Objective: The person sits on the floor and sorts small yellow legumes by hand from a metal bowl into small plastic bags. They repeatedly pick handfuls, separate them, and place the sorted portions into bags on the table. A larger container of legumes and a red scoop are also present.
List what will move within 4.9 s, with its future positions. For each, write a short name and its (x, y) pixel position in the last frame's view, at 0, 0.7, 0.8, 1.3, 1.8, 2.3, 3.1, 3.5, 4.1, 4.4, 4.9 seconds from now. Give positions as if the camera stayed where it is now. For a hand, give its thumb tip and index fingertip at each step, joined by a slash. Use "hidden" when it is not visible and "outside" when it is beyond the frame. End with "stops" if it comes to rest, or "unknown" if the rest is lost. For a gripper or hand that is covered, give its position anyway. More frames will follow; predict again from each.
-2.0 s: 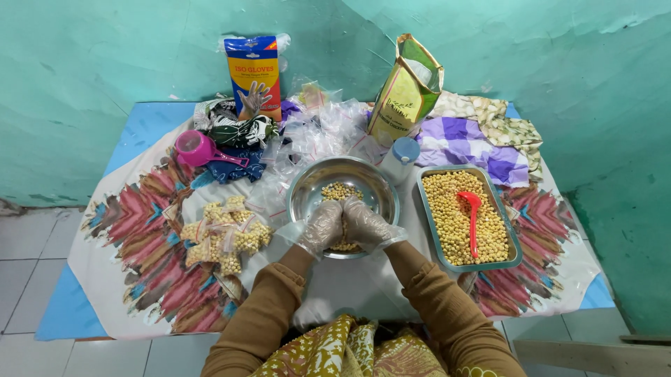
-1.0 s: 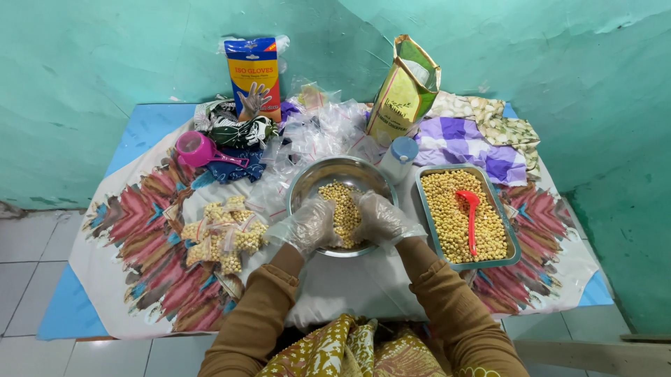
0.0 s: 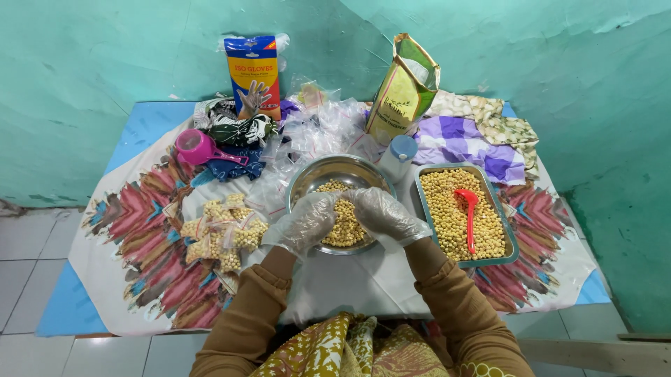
small clear plastic zip bag: hidden hidden hidden hidden hidden (326, 141) (339, 171) (337, 169) (338, 175) stops
left hand: (303, 208)/(319, 210) (318, 187)/(295, 183) (320, 189)/(307, 183) (338, 191)/(341, 187) (324, 133)/(323, 135) (320, 139)/(318, 136) (336, 180)/(330, 173) (350, 189)/(332, 158) (339, 195)/(319, 174) (345, 190)/(332, 166) (341, 191)/(315, 174)
right hand: (359, 202)/(363, 195) (337, 219)/(342, 220) (341, 220)/(341, 221) (341, 194)/(334, 183) (334, 147)/(332, 139) (331, 145)/(334, 145) (335, 173)/(350, 159) (336, 188)/(341, 156) (333, 189)/(341, 158) (333, 189)/(340, 157) (341, 178)/(343, 153)

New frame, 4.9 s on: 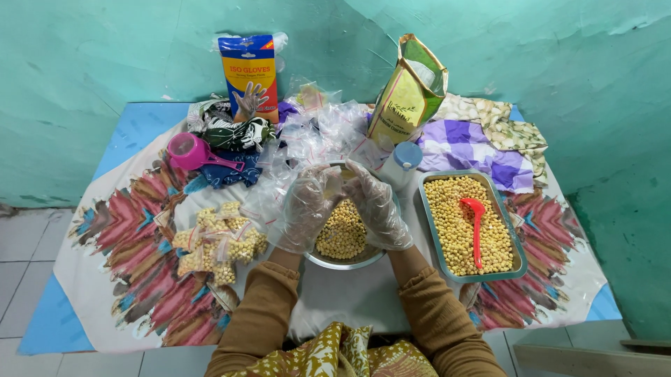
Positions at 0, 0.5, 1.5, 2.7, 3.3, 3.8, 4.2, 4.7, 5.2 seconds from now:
left hand: (342, 198)/(315, 181) (346, 195)/(319, 175) (349, 189)/(346, 190) (347, 190)/(341, 183) (348, 200)/(324, 173) (345, 186)/(309, 174) (361, 188)/(321, 168) (347, 187)/(334, 179) (342, 184)/(333, 167)
right hand: (342, 187)/(345, 162) (345, 187)/(347, 166) (342, 190)/(347, 168) (339, 191)/(341, 191) (347, 193)/(336, 184) (355, 197)/(335, 180) (354, 194)/(334, 181) (353, 189)/(342, 174) (331, 243)/(335, 220)

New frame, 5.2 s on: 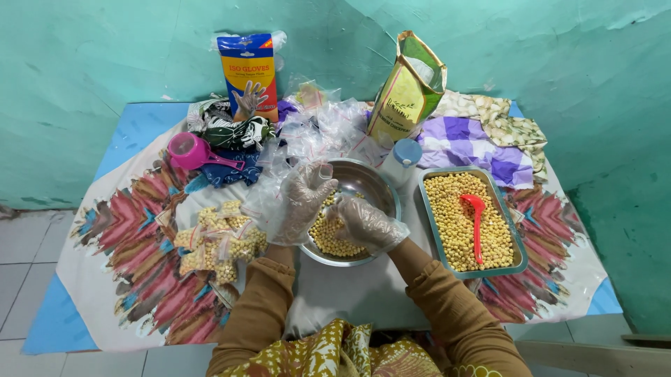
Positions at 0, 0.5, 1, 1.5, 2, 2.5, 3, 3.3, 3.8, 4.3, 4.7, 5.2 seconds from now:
small clear plastic zip bag: (321, 177) (326, 185) (330, 193) (330, 194) (323, 186) (331, 193) (334, 197) (329, 193) (322, 186) (323, 186) (334, 194) (335, 199)
left hand: (341, 180)/(332, 163) (343, 192)/(332, 168) (353, 203)/(348, 185) (356, 201)/(346, 179) (341, 191)/(330, 169) (352, 203)/(345, 182) (361, 201)/(357, 182) (350, 199)/(341, 181) (336, 185)/(325, 168) (337, 188)/(326, 170) (347, 196)/(342, 182) (361, 202)/(359, 188)
right hand: (330, 240)/(335, 217) (347, 204)/(345, 196) (336, 193)/(331, 186) (342, 185)/(337, 180) (342, 251)/(344, 230) (350, 200)/(346, 195) (344, 188)/(333, 184) (350, 185)/(344, 181) (337, 250)/(336, 228) (348, 226)/(345, 227) (352, 191)/(345, 186) (343, 193)/(336, 184)

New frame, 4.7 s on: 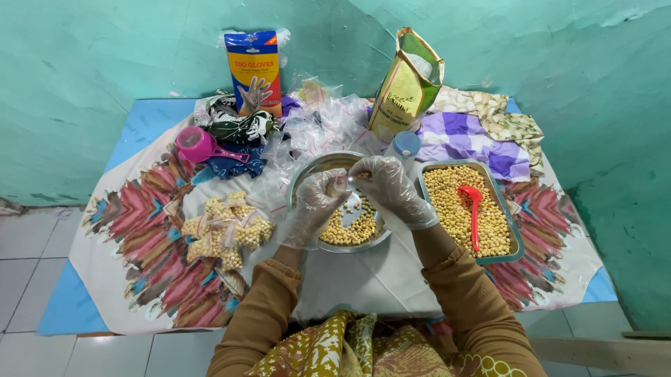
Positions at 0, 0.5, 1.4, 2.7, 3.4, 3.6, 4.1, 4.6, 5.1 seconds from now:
small clear plastic zip bag: (334, 185) (336, 189) (323, 177) (335, 189) (331, 181) (327, 179) (329, 181) (337, 189) (338, 191)
left hand: (348, 187)/(343, 174) (361, 192)/(359, 179) (332, 170)/(331, 169) (350, 195)/(352, 181) (343, 177)/(343, 174) (343, 180)/(339, 169) (347, 185)/(339, 169) (358, 193)/(350, 181) (361, 195)/(356, 181)
right hand: (352, 183)/(346, 177) (343, 184)/(337, 175) (341, 238)/(333, 216) (336, 182)/(335, 173) (354, 194)/(353, 182) (355, 225)/(353, 209) (346, 231)/(343, 231) (352, 186)/(344, 181) (344, 187)/(335, 176)

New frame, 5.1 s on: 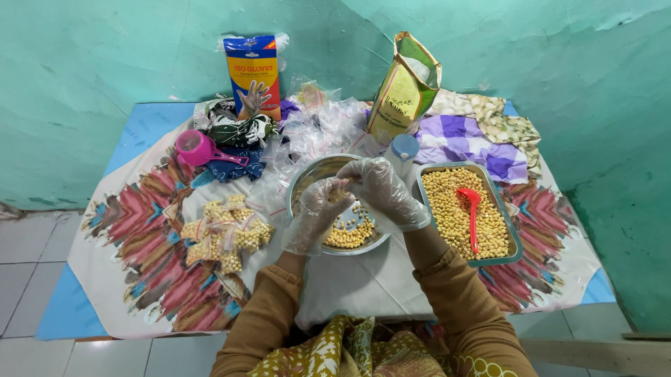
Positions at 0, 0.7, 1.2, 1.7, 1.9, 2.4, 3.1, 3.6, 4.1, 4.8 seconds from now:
small clear plastic zip bag: (338, 193) (337, 191) (328, 184) (321, 181) (324, 183) (334, 191) (337, 192) (337, 192) (334, 190) (314, 187)
left hand: (360, 197)/(355, 183) (351, 197)/(348, 186) (343, 184)/(339, 177) (332, 179)/(327, 171) (337, 185)/(328, 171) (353, 194)/(347, 177) (351, 197)/(344, 188) (352, 198)/(344, 188) (357, 194)/(350, 183) (327, 184)/(324, 179)
right hand: (343, 189)/(334, 178) (351, 177)/(333, 171) (352, 195)/(346, 187) (334, 239)/(336, 232) (342, 226)/(340, 227) (346, 187)/(339, 181) (338, 181)/(335, 172) (339, 179)/(337, 172) (344, 179)/(344, 170) (322, 181)/(321, 176)

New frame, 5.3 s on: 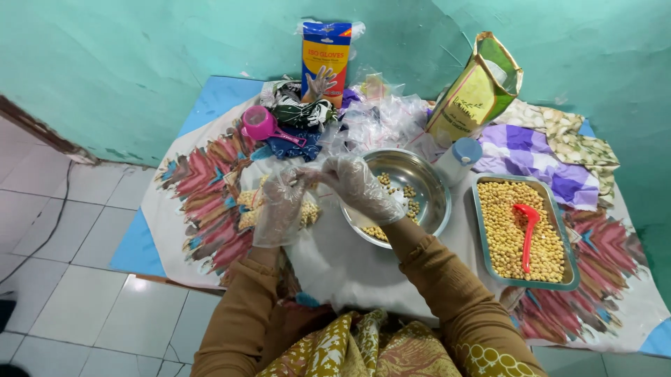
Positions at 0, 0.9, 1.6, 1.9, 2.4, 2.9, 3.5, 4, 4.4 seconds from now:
small clear plastic zip bag: (311, 181) (295, 168) hidden hidden hidden hidden hidden hidden hidden
small clear plastic zip bag: hidden hidden (362, 132) (367, 130) (390, 151) (388, 157) (384, 164) (380, 167) (385, 160)
left hand: (316, 174)/(312, 172) (298, 154)/(306, 143) (350, 130)/(348, 124) (359, 129)/(352, 115) (385, 160)/(380, 139) (400, 172)/(374, 139) (390, 172)/(372, 161) (387, 182)/(373, 168) (395, 167)/(374, 156)
right hand: (317, 177)/(324, 178) (300, 170)/(307, 164) (371, 141)/(368, 134) (388, 130)/(386, 119) (399, 154)/(408, 140) (395, 160)/(400, 140) (385, 161)/(387, 149) (379, 170)/(378, 160) (400, 156)/(404, 144)

